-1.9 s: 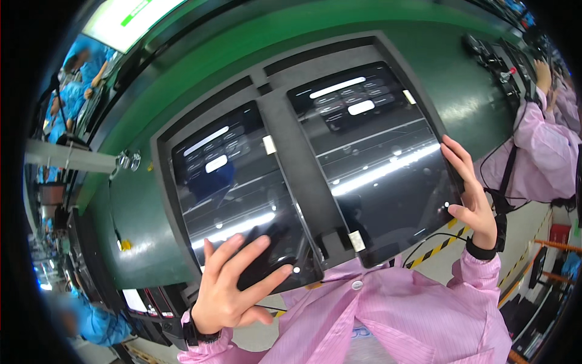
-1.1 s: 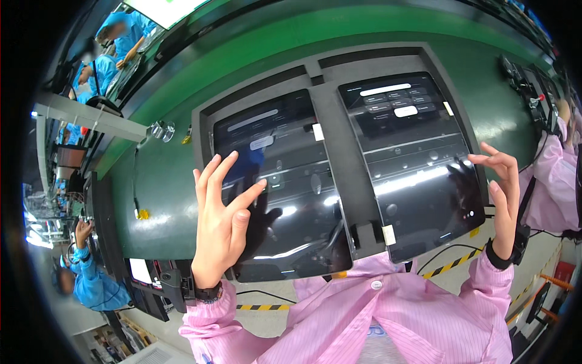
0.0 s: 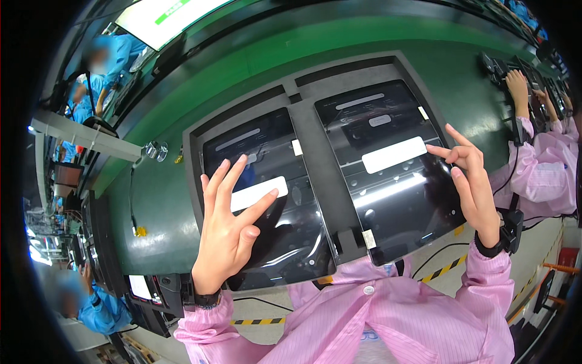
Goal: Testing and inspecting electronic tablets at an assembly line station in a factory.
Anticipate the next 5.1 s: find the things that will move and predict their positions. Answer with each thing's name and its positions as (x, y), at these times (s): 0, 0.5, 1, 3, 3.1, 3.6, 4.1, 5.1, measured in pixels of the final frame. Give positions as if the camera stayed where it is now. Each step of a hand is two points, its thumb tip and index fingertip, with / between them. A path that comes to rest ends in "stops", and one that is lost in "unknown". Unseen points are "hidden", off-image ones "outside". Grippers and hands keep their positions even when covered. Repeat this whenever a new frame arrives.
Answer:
black foam tray: (318, 168) (318, 168) (318, 168) (318, 168) (318, 168) (326, 173) (322, 164) (258, 40)
black tablet: (262, 196) (262, 196) (262, 196) (262, 196) (262, 196) (268, 197) (263, 200) (216, 46)
black tablet: (393, 168) (393, 168) (393, 168) (393, 168) (393, 168) (393, 172) (396, 167) (300, 12)
small yellow dongle: (325, 280) hidden hidden (325, 286) (325, 279) (485, 163) hidden hidden
left hand: (261, 228)/(274, 194) (366, 314)/(356, 251) (397, 284)/(398, 230) (310, 265)/(299, 226) (309, 265)/(297, 225) (203, 245)/(202, 228) (193, 225)/(207, 224) (175, 70)/(185, 73)
right hand: (456, 168)/(453, 159) (487, 204)/(480, 206) (459, 230)/(451, 242) (325, 274)/(310, 296) (324, 282)/(312, 303) (492, 154)/(475, 161) (466, 138)/(448, 141) (361, 1)/(345, 4)

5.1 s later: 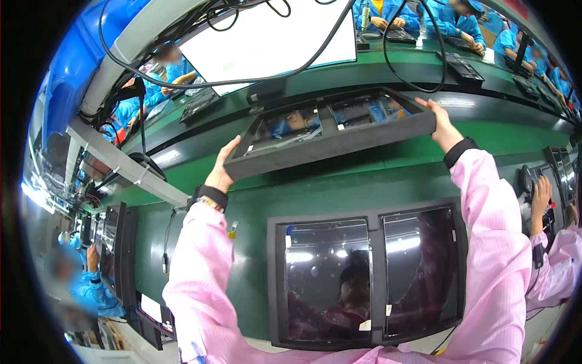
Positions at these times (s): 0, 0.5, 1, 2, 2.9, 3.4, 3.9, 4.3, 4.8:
black foam tray: (327, 132) (250, 196) stops
black tablet: (285, 129) (286, 151) (286, 151) (286, 151) (286, 151) hidden hidden hidden hidden
black tablet: (373, 111) (353, 148) (353, 148) (353, 148) (353, 148) hidden hidden hidden hidden
black tablet: (420, 270) (420, 270) (420, 270) (419, 272) (420, 295) stops
small yellow dongle: hidden (447, 144) (483, 284) (474, 290) (460, 346) outside outside (358, 363) (363, 363)
left hand: (237, 137)/(246, 143) (295, 195)/(304, 184) (377, 309)/(365, 299) (402, 318)/(399, 294) (365, 363)/(371, 346) outside outside (346, 358)/(358, 345) (349, 348)/(356, 343)
right hand: (428, 102)/(413, 102) (444, 127)/(427, 140) (480, 284)/(464, 290) (470, 282)/(458, 290) (458, 347)/(441, 350) outside (357, 358)/outside (359, 354)/(343, 357) (380, 363)/(375, 361)

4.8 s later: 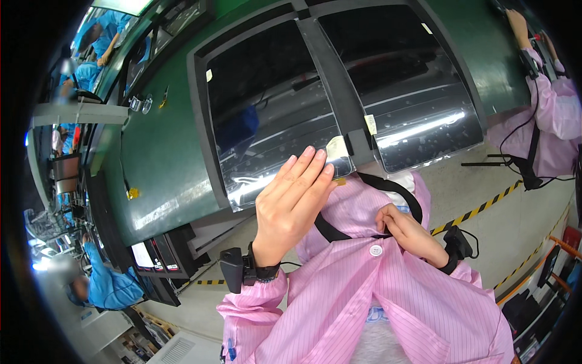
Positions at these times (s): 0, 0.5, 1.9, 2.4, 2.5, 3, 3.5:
left hand: (326, 182)/(329, 165) (318, 179)/(329, 163) (427, 217)/(453, 199) (459, 181)/(468, 154) (459, 178)/(467, 151) (455, 166)/(465, 142) (458, 168)/(466, 144)
right hand: (387, 220)/(380, 218) (404, 240)/(402, 230) (464, 165)/(471, 163) (457, 162)/(467, 157) (458, 160)/(467, 155) (474, 135)/(476, 130) (403, 46)/(410, 22)

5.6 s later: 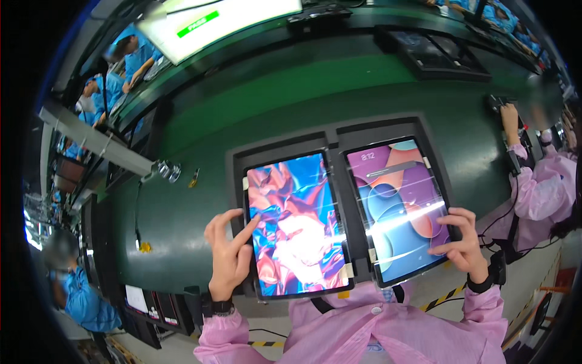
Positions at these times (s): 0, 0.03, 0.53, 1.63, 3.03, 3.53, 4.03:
black foam tray: (347, 207) (347, 207) (347, 197) (358, 186) (355, 169) stops
black tablet: (296, 226) (296, 226) (292, 221) (307, 203) (307, 188) stops
black tablet: (400, 209) (400, 209) (401, 210) (408, 178) (403, 168) stops
small yellow dongle: (344, 295) (344, 295) hidden (358, 263) (359, 250) stops
left hand: (255, 248)/(263, 227) (250, 241)/(255, 216) (232, 230)/(230, 207) (235, 215)/(243, 195) (252, 249)/(253, 217) (247, 232)/(248, 216) (236, 212)/(249, 212)
right hand: (448, 255)/(436, 249) (447, 259)/(435, 254) (449, 183)/(444, 162) (457, 174)/(448, 164) (446, 221)/(432, 203) (459, 164)/(452, 164) (462, 156)/(446, 163)

